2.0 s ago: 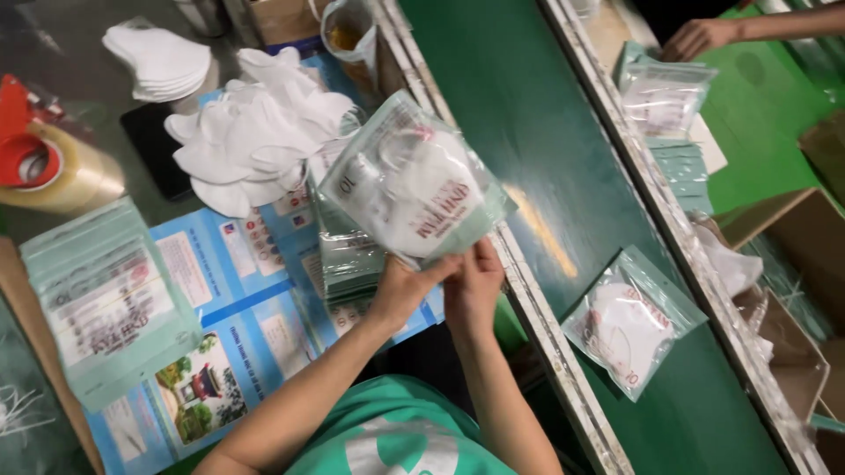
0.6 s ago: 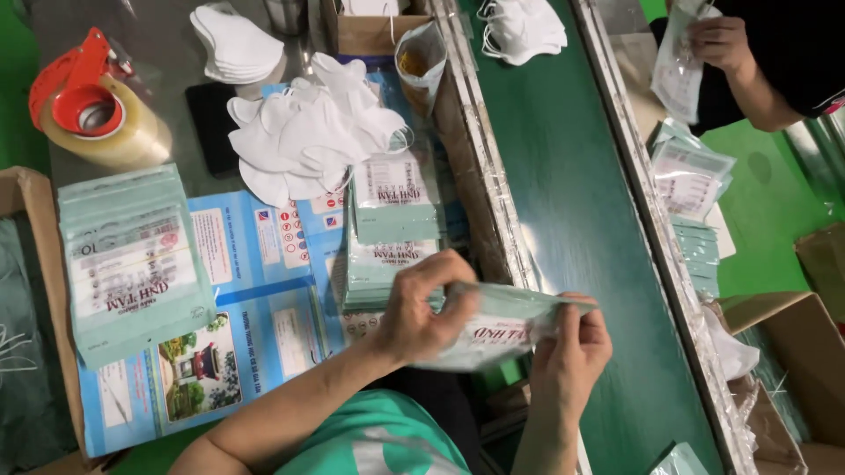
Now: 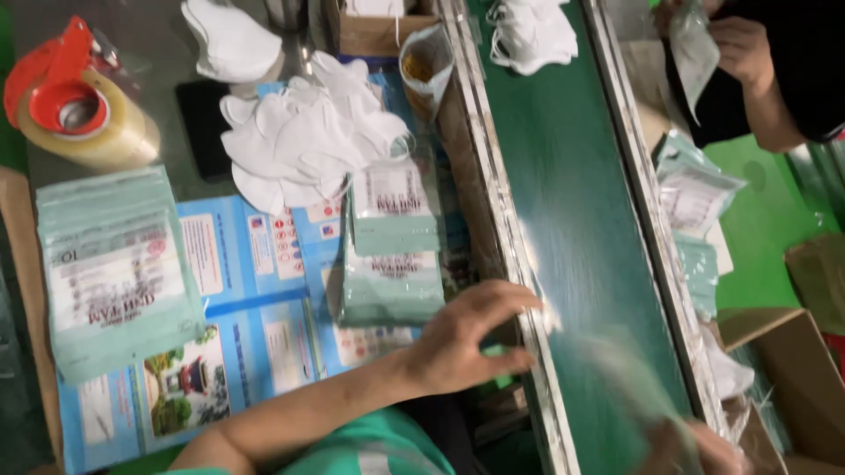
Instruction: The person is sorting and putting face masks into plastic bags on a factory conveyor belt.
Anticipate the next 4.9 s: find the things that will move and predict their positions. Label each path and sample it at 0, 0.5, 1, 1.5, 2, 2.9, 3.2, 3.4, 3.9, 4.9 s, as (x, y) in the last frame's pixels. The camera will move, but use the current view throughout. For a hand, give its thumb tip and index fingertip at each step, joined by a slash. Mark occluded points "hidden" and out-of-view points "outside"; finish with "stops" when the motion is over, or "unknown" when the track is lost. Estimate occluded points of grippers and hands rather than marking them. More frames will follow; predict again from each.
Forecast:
stack of white face masks: (532, 33) outside (568, 175) (619, 290) (600, 286) (410, 297) (429, 298) (422, 293) (462, 252) (388, 380)
clear green printed zip bag: (393, 205) (393, 205) (393, 205) (393, 205) (393, 205) (393, 217) (441, 220) (406, 207) (457, 230) (447, 342)
left hand: (528, 347)/(530, 316) (440, 248)/(437, 201) (530, 181)/(545, 135) (557, 312)/(588, 227) (516, 285)/(528, 250) (403, 244)/(398, 248) (416, 278)/(397, 259) (413, 270)/(413, 251) (465, 329)/(467, 317) (418, 309)/(407, 317)
right hand: (648, 401)/(653, 403) (522, 66)/outside (574, 205)/(592, 162) (566, 304)/(645, 270) (604, 297)/(600, 281) (431, 273)/(448, 271) (469, 267)/(474, 256) (455, 272)/(467, 253) (482, 290)/(475, 283) (526, 310)/(518, 311)

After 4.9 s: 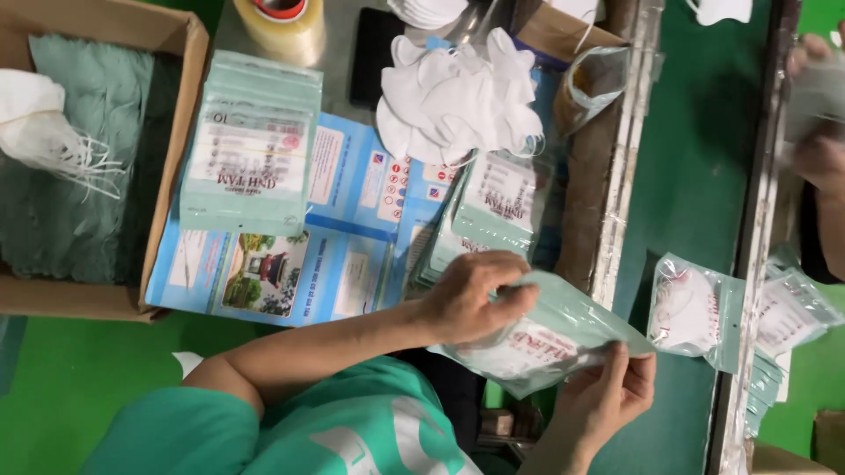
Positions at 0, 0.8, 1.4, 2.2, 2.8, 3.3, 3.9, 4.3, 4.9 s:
bunch of white face masks: hidden (423, 94) (412, 128) (398, 161) (370, 198) (361, 189) (359, 173) (362, 173) (370, 184)
left hand: (534, 295)/(514, 298) (415, 111)/(406, 66) (413, 141)/(403, 110) (373, 178)/(384, 159) (370, 212)/(368, 198) (354, 203)/(358, 192) (343, 182)/(331, 150) (352, 188)/(351, 166) (344, 190)/(351, 173)
right hand: (620, 343)/(612, 341) (541, 236)/(557, 218) (438, 155)/(443, 133) (452, 199)/(446, 192) (417, 158)/(432, 131) (406, 113)/(400, 71) (440, 133)/(450, 92) (431, 162)/(423, 166) (427, 185)/(420, 178)

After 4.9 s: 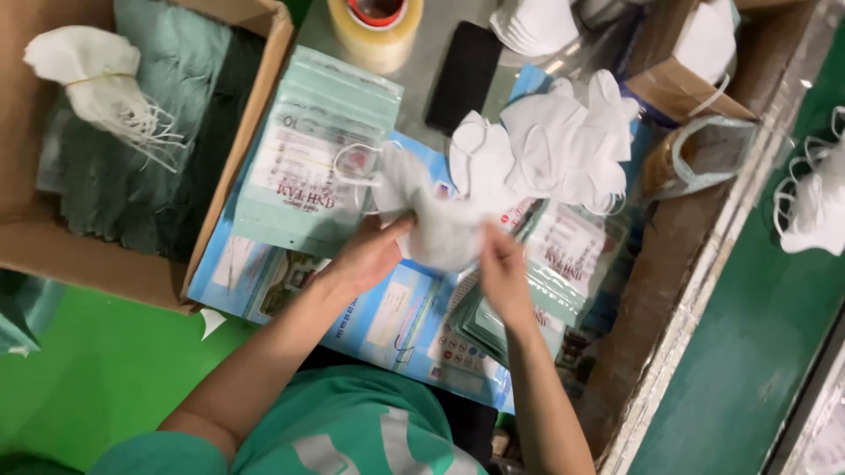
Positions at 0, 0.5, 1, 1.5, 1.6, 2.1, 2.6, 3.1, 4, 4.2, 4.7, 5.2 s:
bunch of white face masks: (433, 214) (446, 229) (440, 227) (422, 253) (424, 247) (443, 234) (440, 246) (413, 238) (446, 219) (449, 265) (454, 279) (417, 291)
left hand: (406, 219)/(416, 198) (401, 217)/(426, 208) (401, 226)/(420, 209) (387, 256)/(401, 235) (393, 258)/(408, 237) (418, 248)/(433, 233) (413, 240)/(431, 227) (389, 234)/(408, 226) (422, 244)/(426, 205) (426, 281)/(418, 209) (410, 303)/(401, 238) (416, 321)/(396, 244)
right hand: (493, 225)/(486, 214) (535, 173)/(543, 140) (599, 184)/(593, 175) (560, 221)/(580, 198) (514, 243)/(553, 215) (548, 202)/(536, 184) (498, 263)/(492, 254) (581, 139)/(588, 107) (520, 259)/(515, 231) (445, 296)/(523, 236) (441, 304)/(516, 244) (397, 323)/(439, 248)

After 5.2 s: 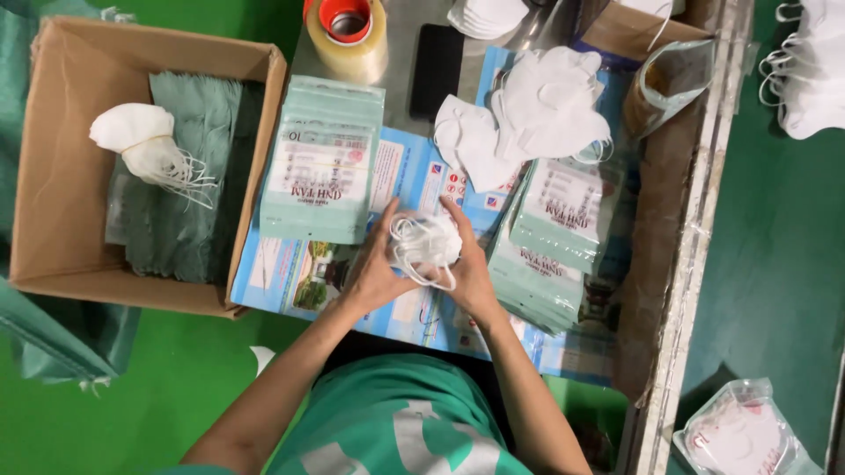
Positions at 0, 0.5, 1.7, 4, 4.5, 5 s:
bunch of white face masks: (425, 243) (636, 262) (576, 297) hidden hidden hidden
clear green printed zip bag: (562, 208) (565, 202) (601, 213) outside outside (666, 446)
left hand: (431, 273)/(399, 202) (540, 239)/(543, 233) (593, 252)/(585, 254) unknown
right hand: (412, 274)/(438, 199) (643, 271)/(636, 269) (600, 292)/(619, 300) outside outside outside

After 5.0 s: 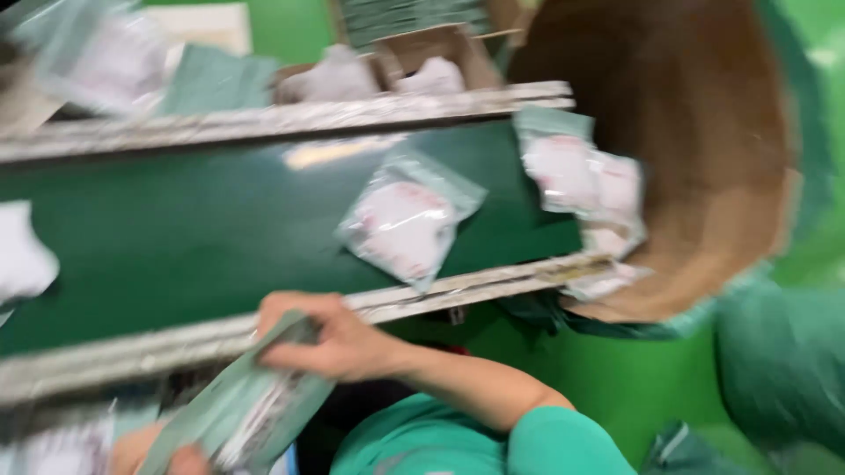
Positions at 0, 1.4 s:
clear green printed zip bag: (244, 409) (49, 392)
stack of white face masks: (20, 253) outside
left hand: (192, 438)/(191, 433) (44, 425)/outside
right hand: (266, 364)/(267, 351) (15, 310)/outside

